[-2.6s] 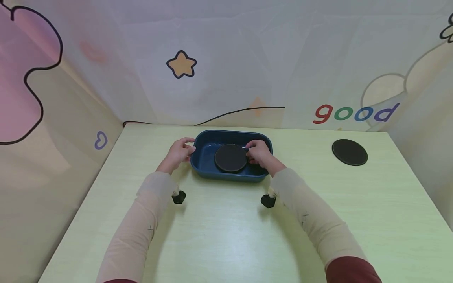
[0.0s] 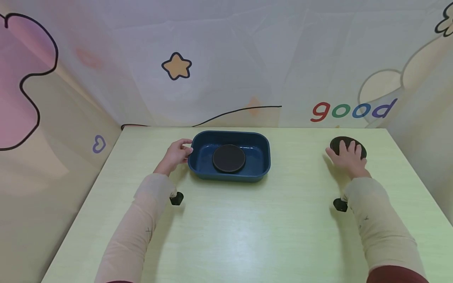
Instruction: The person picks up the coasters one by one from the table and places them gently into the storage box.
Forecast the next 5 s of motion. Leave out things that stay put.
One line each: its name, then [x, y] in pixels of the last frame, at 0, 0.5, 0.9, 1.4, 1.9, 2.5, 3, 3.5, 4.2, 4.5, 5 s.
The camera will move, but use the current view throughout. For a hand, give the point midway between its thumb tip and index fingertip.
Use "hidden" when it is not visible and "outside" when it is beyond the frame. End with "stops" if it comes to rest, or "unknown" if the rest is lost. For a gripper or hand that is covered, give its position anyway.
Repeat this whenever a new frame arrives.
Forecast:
round black coaster: [348, 149] [347, 150] [341, 153] [336, 158] [332, 163] [331, 163] [332, 163] [331, 164] stops
right hand: [329, 144] [328, 153] [324, 156] [321, 164] [320, 170] [326, 160] [331, 158] [331, 157] [333, 160] stops

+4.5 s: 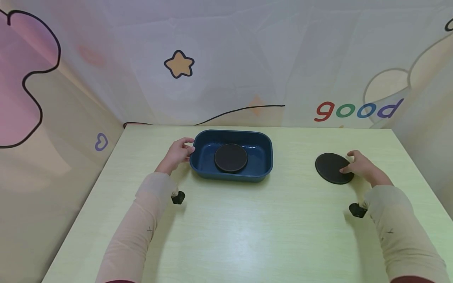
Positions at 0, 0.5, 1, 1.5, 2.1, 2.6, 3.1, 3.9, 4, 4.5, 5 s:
round black coaster: [335, 168] [335, 168] [334, 170] [333, 172] [331, 173] [330, 174] [331, 172] [320, 157] [316, 154] [298, 153] [277, 151]
right hand: [337, 161] [337, 161] [335, 166] [335, 167] [335, 166] [338, 164] [340, 162] [331, 149] [328, 147] [310, 144] [290, 142]

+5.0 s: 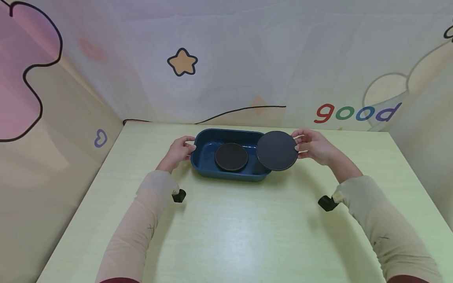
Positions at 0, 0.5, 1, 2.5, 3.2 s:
round black coaster: [277, 151] [260, 148] [248, 149] [231, 153] [232, 154]
right hand: [291, 142] [275, 140] [263, 142] [246, 147] [247, 148]

